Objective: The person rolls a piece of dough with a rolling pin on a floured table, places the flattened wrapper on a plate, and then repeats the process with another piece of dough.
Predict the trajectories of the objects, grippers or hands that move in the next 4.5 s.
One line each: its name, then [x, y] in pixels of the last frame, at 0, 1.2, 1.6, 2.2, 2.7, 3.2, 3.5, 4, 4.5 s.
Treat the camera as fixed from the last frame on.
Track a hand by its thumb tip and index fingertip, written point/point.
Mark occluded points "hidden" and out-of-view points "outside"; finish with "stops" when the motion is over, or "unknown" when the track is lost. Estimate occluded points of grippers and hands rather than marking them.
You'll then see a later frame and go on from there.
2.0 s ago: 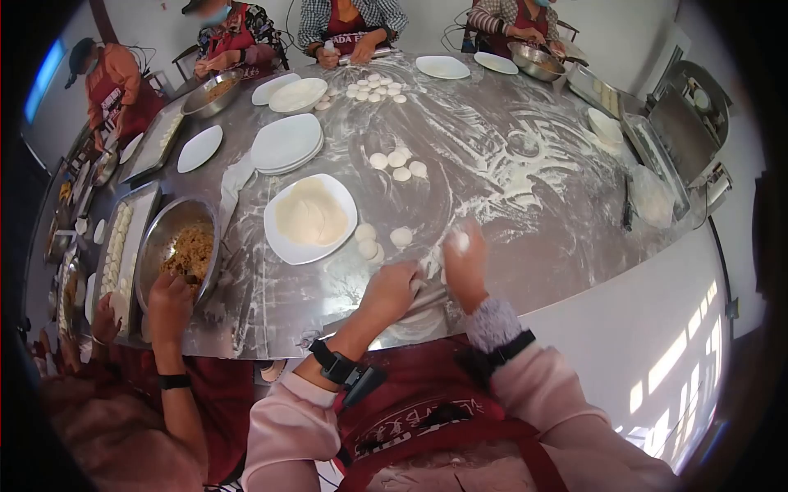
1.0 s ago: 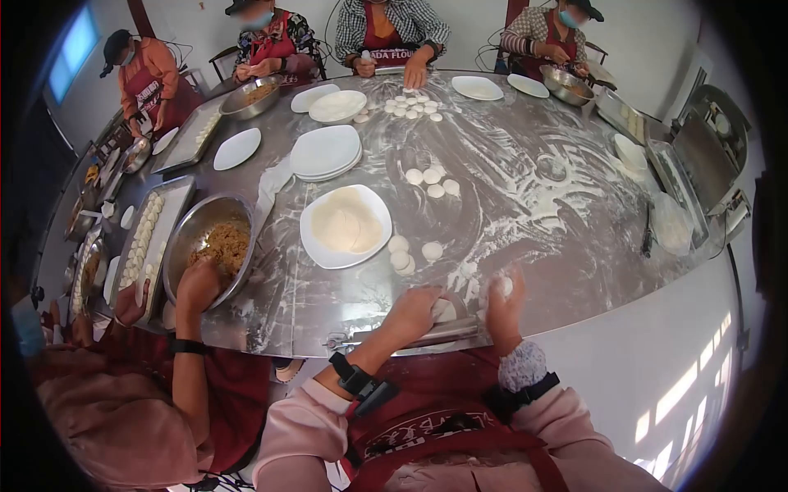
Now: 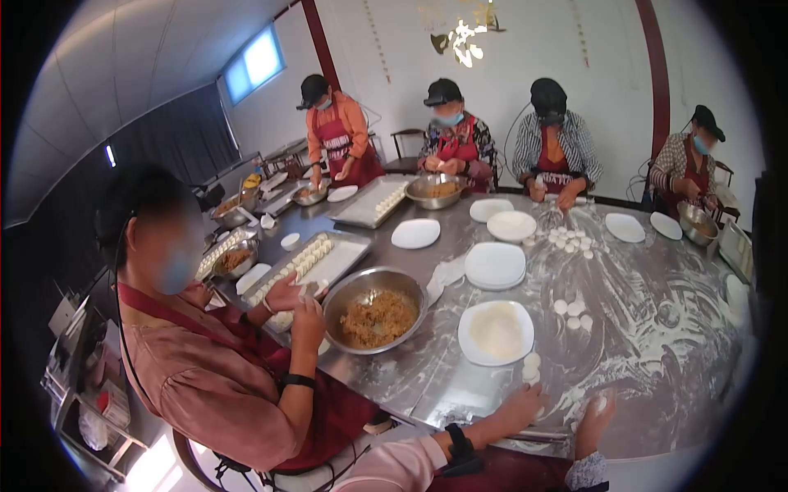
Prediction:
metal rolling pin with white handle: [532, 434] [518, 436] [525, 445] [526, 446] [529, 416] [531, 423] [528, 414] [526, 413] [532, 419]
round dough piece: hidden [508, 400] [517, 436] [547, 420] [554, 409] [554, 413] [553, 414] stops
left hand: [533, 409]/[545, 398] [513, 401]/[512, 392] [522, 433]/[524, 430] [547, 417]/[545, 411] [558, 402]/[555, 401] [555, 407]/[556, 404] [554, 403]/[555, 399] stops
right hand: [593, 402]/[609, 390] [596, 397]/[605, 390] [586, 435]/[585, 440] [590, 432]/[588, 435] [590, 373]/[594, 369] [592, 384]/[596, 383] [589, 368]/[595, 366] [591, 364]/[597, 361] [590, 375]/[599, 371]

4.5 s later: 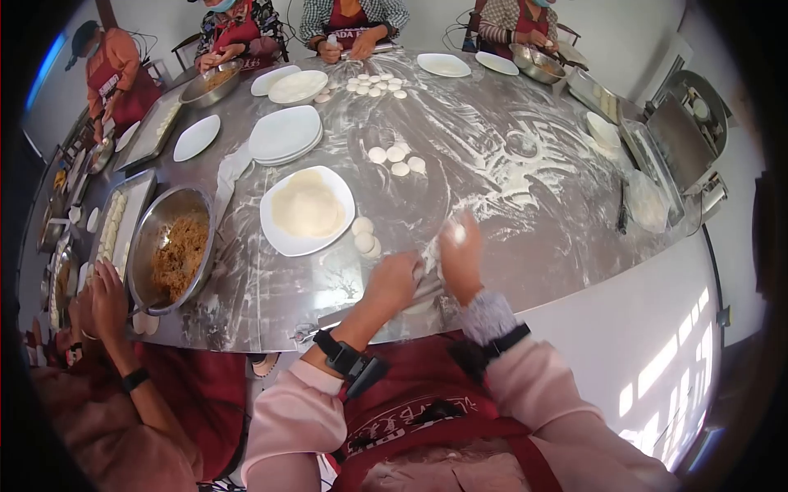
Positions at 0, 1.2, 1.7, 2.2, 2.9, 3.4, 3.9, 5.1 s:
metal rolling pin with white handle: [394, 303] [391, 307] [385, 301] [384, 301] [389, 326] [391, 323] [401, 327] [387, 300]
round dough piece: [421, 293] [420, 292] [418, 298] [416, 299] [413, 293] [309, 208] stops
round dough piece: [364, 242] [364, 242] [364, 242] [364, 242] [364, 242] [367, 242] [408, 293] [416, 295]
left hand: [417, 269]/[417, 264] [410, 276]/[412, 270] [412, 271]/[412, 265] [414, 272]/[415, 265] [404, 286]/[409, 272] [367, 254]/[374, 240] [406, 289]/[403, 283] [407, 273]/[406, 270]
right hand: [445, 228]/[455, 220] [449, 233]/[454, 231] [444, 225]/[450, 223] [442, 223]/[454, 214] [469, 261]/[475, 255] [465, 255]/[469, 252] [468, 261]/[472, 259] [441, 227]/[448, 224]

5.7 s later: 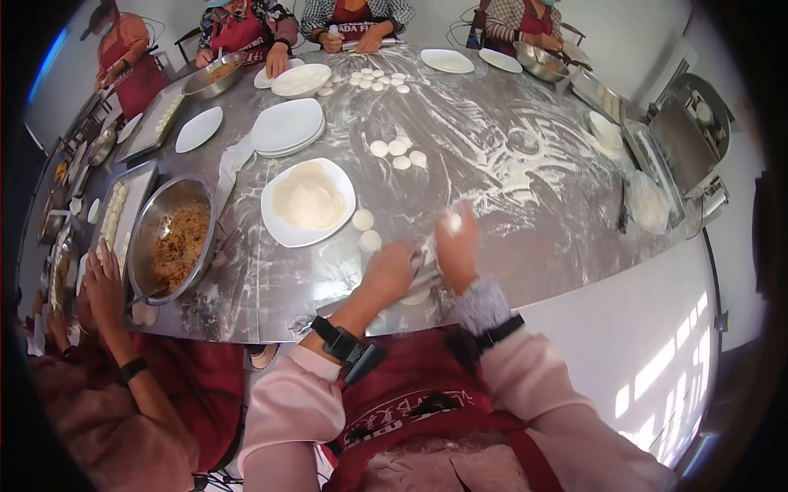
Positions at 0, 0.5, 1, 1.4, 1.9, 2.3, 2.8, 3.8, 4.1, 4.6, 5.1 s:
metal rolling pin with white handle: [388, 292] [382, 286] [382, 289] [384, 291] [383, 289] [385, 292] [385, 292] [388, 300] [386, 302] [383, 313] [397, 313]
round dough piece: [415, 290] [409, 285] [413, 289] [413, 291] [412, 290] [413, 292] [412, 295] [415, 300] [417, 302] [362, 224] [308, 198]
left hand: [416, 260]/[413, 256] [403, 255]/[402, 248] [409, 255]/[411, 252] [409, 263]/[411, 256] [410, 259]/[414, 254] [407, 270]/[410, 261] [411, 266]/[415, 261] [414, 270]/[414, 263] [413, 277]/[414, 269] [335, 225]/[329, 203] [376, 275]/[381, 261]
right hand: [441, 215]/[450, 211] [435, 205]/[444, 195] [441, 211]/[448, 206] [441, 210]/[449, 205] [442, 214]/[450, 210] [442, 217]/[452, 208] [447, 217]/[453, 211] [451, 229]/[469, 211] [456, 236]/[472, 219] [472, 253]/[487, 235] [467, 254]/[481, 240]

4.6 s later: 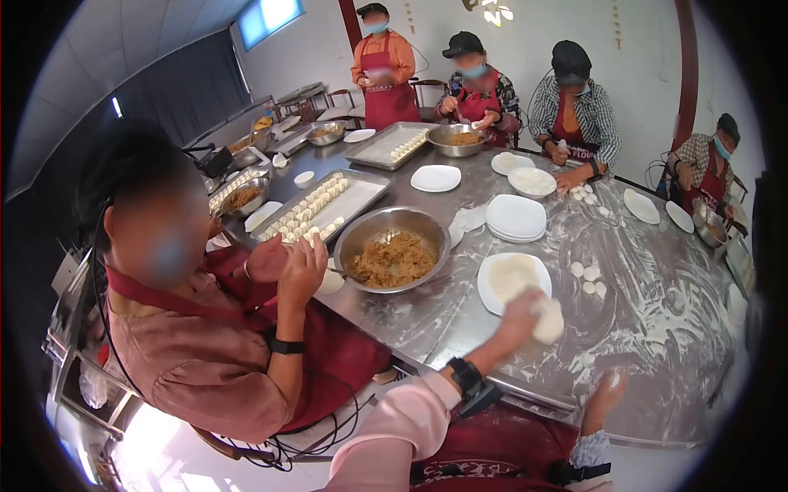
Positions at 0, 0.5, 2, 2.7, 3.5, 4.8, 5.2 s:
metal rolling pin with white handle: [523, 392] [533, 398] [539, 395] [544, 368] [542, 386] [541, 397] [541, 393]
round dough piece: [547, 320] [519, 283] stops
left hand: [538, 310]/[541, 293] [539, 361]/[547, 353] [558, 367]/[558, 363] [571, 359]/[571, 357] [561, 368]/[564, 364] [556, 363]/[559, 359] [556, 363]/[558, 360]
right hand: [609, 373]/[624, 365] [604, 374]/[617, 368] [604, 362]/[611, 358] [605, 327]/[610, 328] [603, 354]/[611, 349] [606, 367]/[609, 366] [602, 363]/[608, 361]

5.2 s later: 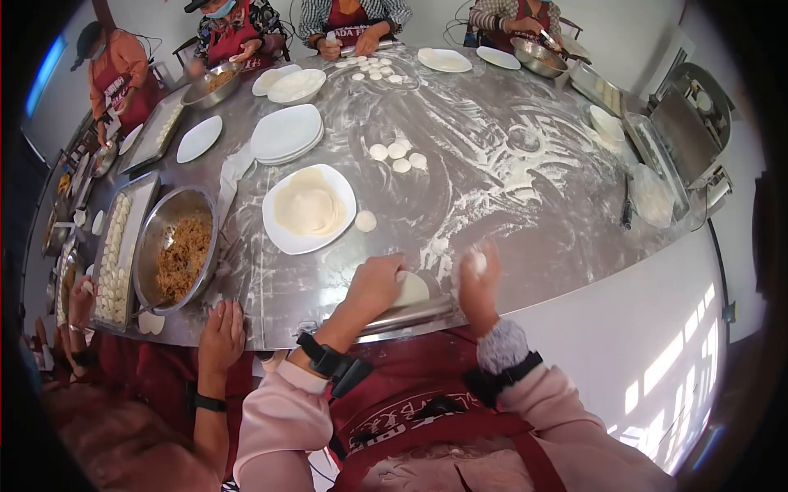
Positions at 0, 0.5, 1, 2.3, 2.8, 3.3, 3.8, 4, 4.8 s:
metal rolling pin with white handle: [399, 319] [400, 326] [399, 326] [392, 319] [393, 320] [394, 310] [387, 296] [397, 316] [391, 296]
round dough piece: [410, 289] [408, 290] [412, 291] [310, 206] stops
round dough piece: [366, 220] [366, 220] [366, 220] [366, 219] [362, 287] [416, 285] [417, 288] [420, 291] [417, 300]
left hand: [399, 274]/[399, 268] [399, 276]/[399, 267] [400, 278]/[403, 270] [363, 225]/[371, 205] [363, 287]/[354, 279] [418, 283]/[415, 280] [414, 270]/[409, 266] [412, 275]/[410, 271] [414, 268]/[411, 263]
right hand: [456, 251]/[464, 244] [463, 259]/[469, 256] [464, 261]/[471, 254] [465, 253]/[468, 249] [466, 256]/[470, 254] [455, 237]/[460, 236] [442, 218]/[448, 210] [461, 250]/[468, 243] [443, 223]/[453, 214]

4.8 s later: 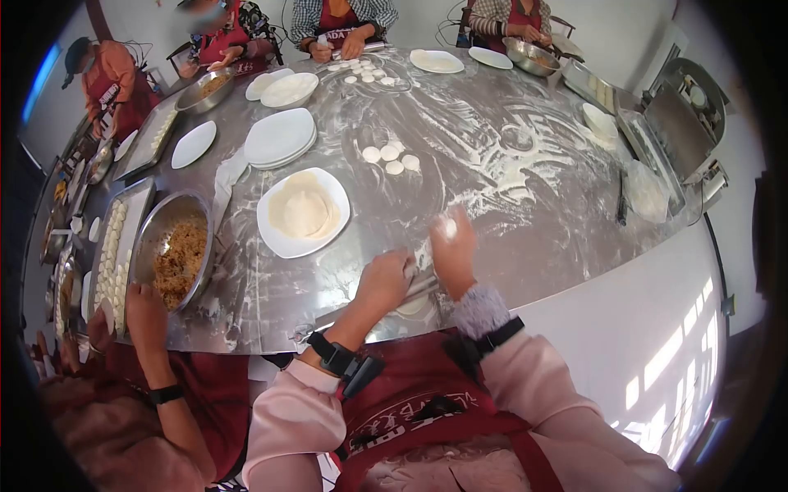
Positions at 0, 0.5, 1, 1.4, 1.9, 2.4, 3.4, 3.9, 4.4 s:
metal rolling pin with white handle: [385, 298] [387, 299] [386, 303] [380, 300] [386, 306] [389, 310] [390, 318] [388, 320] [410, 308]
round dough piece: [412, 301] [413, 300] [412, 297] [410, 301] [409, 302] [408, 289] [408, 291] [310, 204] [304, 208]
left hand: [408, 269]/[405, 265] [404, 270]/[404, 265] [407, 272]/[406, 265] [411, 271]/[412, 262] [407, 270]/[413, 263] [403, 276]/[406, 267] [406, 281]/[404, 275] [319, 200]/[313, 182] [399, 164]/[384, 141]
right hand: [436, 223]/[446, 214] [438, 222]/[448, 210] [441, 227]/[448, 222] [438, 218]/[445, 211] [443, 230]/[450, 225] [449, 236]/[458, 228] [452, 248]/[463, 235] [455, 247]/[461, 243] [454, 255]/[460, 250]

